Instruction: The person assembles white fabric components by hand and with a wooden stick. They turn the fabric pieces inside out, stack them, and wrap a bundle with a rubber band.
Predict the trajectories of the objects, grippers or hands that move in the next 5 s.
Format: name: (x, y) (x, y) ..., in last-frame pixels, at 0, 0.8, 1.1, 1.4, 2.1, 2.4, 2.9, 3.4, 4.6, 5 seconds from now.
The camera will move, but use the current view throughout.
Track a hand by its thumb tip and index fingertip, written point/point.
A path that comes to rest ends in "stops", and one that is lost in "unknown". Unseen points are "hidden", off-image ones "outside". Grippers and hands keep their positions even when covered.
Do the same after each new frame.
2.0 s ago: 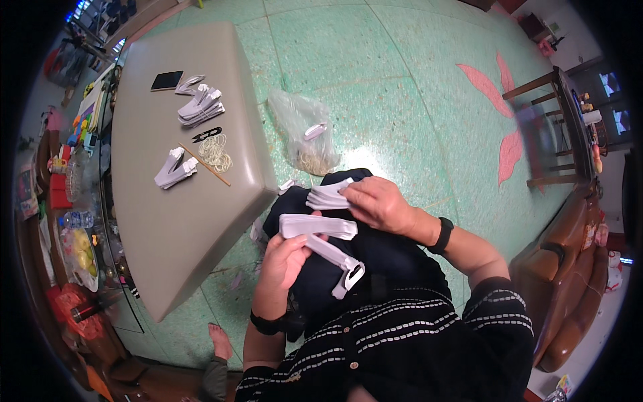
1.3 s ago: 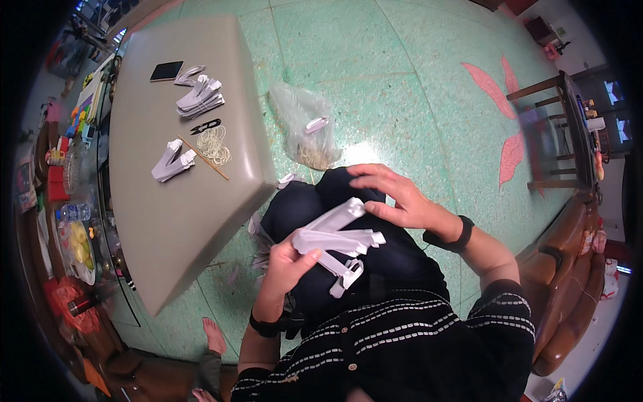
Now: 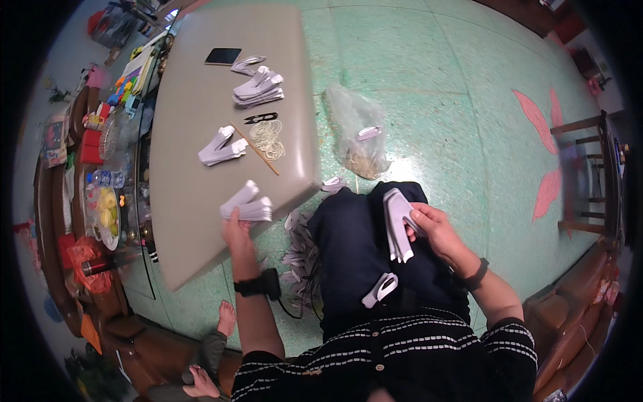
small stack of white fabric pieces: (399, 221) (377, 215) (375, 216) (380, 220) (392, 215) (393, 213) (390, 220) (390, 217) (390, 221) (397, 223)
left hand: (233, 208)/(234, 207) (378, 229)/(361, 196) (377, 238)/(356, 196) (383, 244)/(364, 201) (395, 237)/(374, 199) (389, 236)/(373, 198) (373, 218)/(397, 228) (370, 217)/(396, 230) (378, 230)/(390, 230) (384, 233)/(395, 234)
right hand: (413, 211)/(401, 209) (384, 232)/(385, 207) (384, 230)/(384, 207) (393, 226)/(387, 211) (401, 221)/(399, 206) (401, 219)/(398, 204) (406, 217)/(397, 203) (406, 215)/(396, 203) (403, 227)/(407, 204) (409, 228)/(413, 210)

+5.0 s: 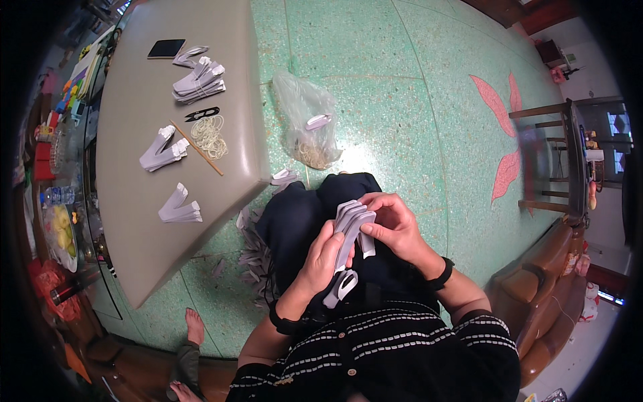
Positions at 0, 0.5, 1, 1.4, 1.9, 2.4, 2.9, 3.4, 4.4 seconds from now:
small stack of white fabric pieces: (352, 223) (358, 225) (358, 220) (354, 216) (353, 217) (343, 220) (347, 216) (422, 271) hidden
left hand: (338, 234)/(351, 233) (343, 235)/(355, 234) (358, 250)/(356, 234) (350, 241)/(337, 210) (354, 235)/(345, 224) (334, 216)/(334, 208) (352, 241)/(345, 213) (326, 236)/(326, 213) (312, 242)/(320, 239)
right hand: (365, 228)/(368, 208) (372, 225)/(367, 218) (367, 214)/(365, 205) (360, 217)/(358, 201) (361, 218)/(357, 203) (349, 227)/(344, 216) (360, 219)/(352, 211) (419, 267)/(419, 263) (395, 278)/(386, 276)

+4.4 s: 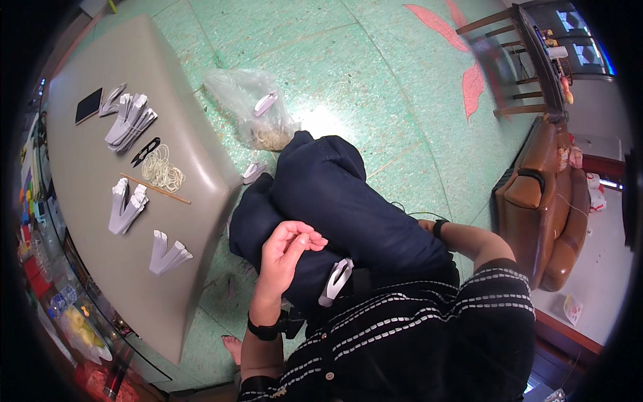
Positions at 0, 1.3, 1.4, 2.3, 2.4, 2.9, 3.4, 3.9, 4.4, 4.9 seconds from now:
small stack of white fabric pieces: (167, 256) (167, 256) (167, 256) (169, 249) (163, 247) (283, 228) (305, 177) (317, 159) (320, 155) (371, 178)
thick stack of white fabric pieces: (127, 208) (127, 208) (127, 208) (127, 208) (127, 208) (127, 208) (127, 208) (138, 194) (121, 208) (339, 276)
left hand: (305, 236)/(312, 229) (316, 223)/(321, 215) (321, 220)/(326, 211) (164, 250)/(161, 254) (160, 247)/(151, 248) (291, 227)/(262, 207) (144, 212)/(149, 212) (120, 196)/(126, 201) (106, 211)/(107, 217) (320, 301)/(298, 238)
right hand: (400, 229)/(391, 230) (411, 230)/(402, 230) (413, 227)/(406, 227) (391, 150)/(389, 149) (389, 141)/(387, 140) (312, 234)/(289, 182) (319, 171)/(310, 170) (334, 153)/(327, 155) (338, 145)/(327, 144) (355, 173)/(354, 202)

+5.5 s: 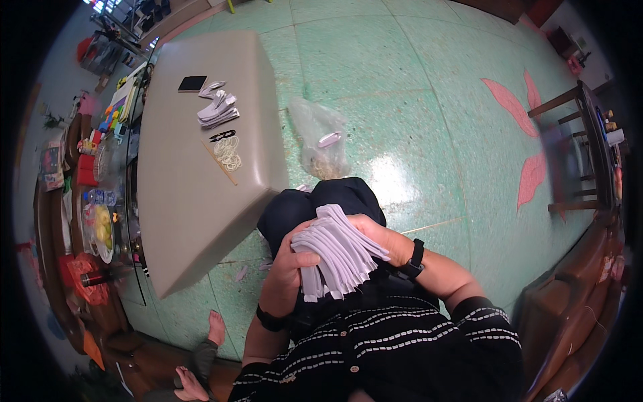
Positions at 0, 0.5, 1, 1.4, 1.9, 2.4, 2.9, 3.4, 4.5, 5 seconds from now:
thick stack of white fabric pieces: (332, 256) (325, 236) (324, 235) (320, 234) (258, 219) (270, 230) (273, 223) (276, 222) (277, 225) (288, 242)
pale rubber band: hidden hidden hidden hidden hidden hidden hidden (231, 160) (273, 189) (289, 199)
left hand: (315, 256)/(328, 221) (333, 234)/(315, 199) (325, 225)/(306, 195) (320, 217)/(306, 197) (251, 208)/(254, 196) (267, 226)/(279, 211) (274, 225)/(280, 207) (275, 221)/(280, 205) (264, 224)/(273, 204) (274, 237)/(283, 215)
right hand: (334, 226)/(317, 231) (333, 228)/(339, 193) (337, 217)/(336, 195) (332, 222)/(327, 198) (299, 188)/(296, 177) (258, 147)/(256, 146) (242, 163)/(240, 159) (230, 156)/(231, 157) (275, 191)/(278, 189) (291, 199)/(295, 197)

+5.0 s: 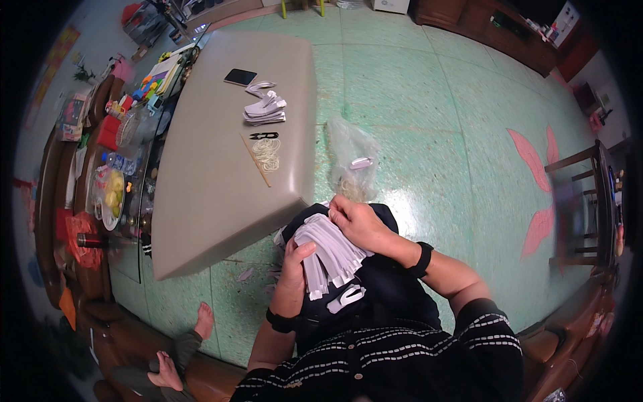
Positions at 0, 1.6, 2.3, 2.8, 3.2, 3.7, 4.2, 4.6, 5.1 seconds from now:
thick stack of white fabric pieces: (328, 251) (339, 272) (317, 217) (308, 212) (306, 254) (321, 256) (296, 245) (289, 245) (290, 257)
pale rubber band: (330, 211) (343, 226) (310, 217) (301, 213) (300, 247) (314, 248) (287, 235) (277, 235) (276, 241)
pale rubber band: hidden hidden hidden hidden hidden (271, 166) (278, 178) (293, 210) (314, 212)
left hand: (311, 245)/(319, 225) (318, 268)/(324, 230) (306, 230)/(293, 218) (291, 224)/(277, 217) (277, 243)/(296, 226) (301, 251)/(308, 227) (272, 246)/(290, 217) (261, 249)/(276, 209) (254, 246)/(288, 220)
right hand: (332, 212)/(335, 210) (343, 209)/(354, 219) (364, 244)/(348, 201) (333, 270)/(312, 256) (304, 169)/(304, 172) (270, 167)/(276, 167) (275, 178)/(282, 177) (295, 214)/(303, 214) (337, 197)/(328, 198)

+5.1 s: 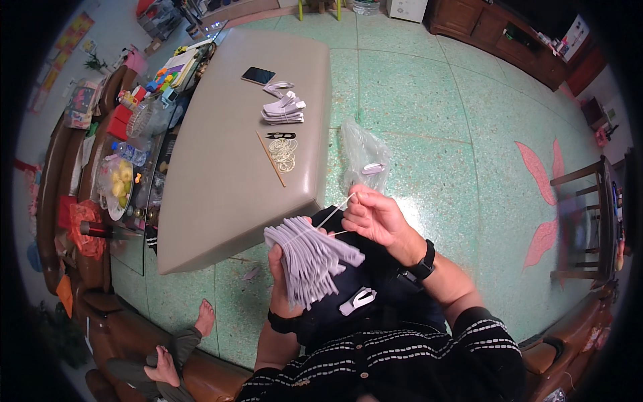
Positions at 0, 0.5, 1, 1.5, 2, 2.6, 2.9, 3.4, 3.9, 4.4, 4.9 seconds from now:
thick stack of white fabric pieces: (308, 256) (308, 224) (335, 265) (321, 212) (319, 212) (326, 218) (339, 234) (340, 246) (345, 245) (350, 246) (351, 257)
pale rubber band: (295, 239) (305, 216) (324, 247) (310, 213) (310, 212) (315, 215) (340, 226) hidden hidden hidden hidden
pale rubber band: (338, 212) (341, 225) (350, 223) (338, 230) (354, 218) (330, 213) (355, 226) hidden hidden hidden hidden
left hand: (274, 243)/(308, 219) (311, 234)/(275, 216) (310, 261)/(324, 225) (297, 228)/(307, 214) (313, 221)/(290, 217) (312, 226)/(294, 205) (329, 246)/(315, 206) (327, 225)/(328, 210) (328, 216)/(331, 209) (333, 240)/(330, 210) (340, 241)/(345, 222)
right hand: (361, 199)/(353, 199) (365, 224)/(356, 216) (360, 208)/(361, 218) (365, 246)/(348, 206) (361, 249)/(349, 216) (381, 234)/(373, 223) (359, 243)/(359, 202) (344, 250)/(348, 215) (348, 238)/(350, 210) (365, 250)/(361, 221) (351, 269)/(357, 245)

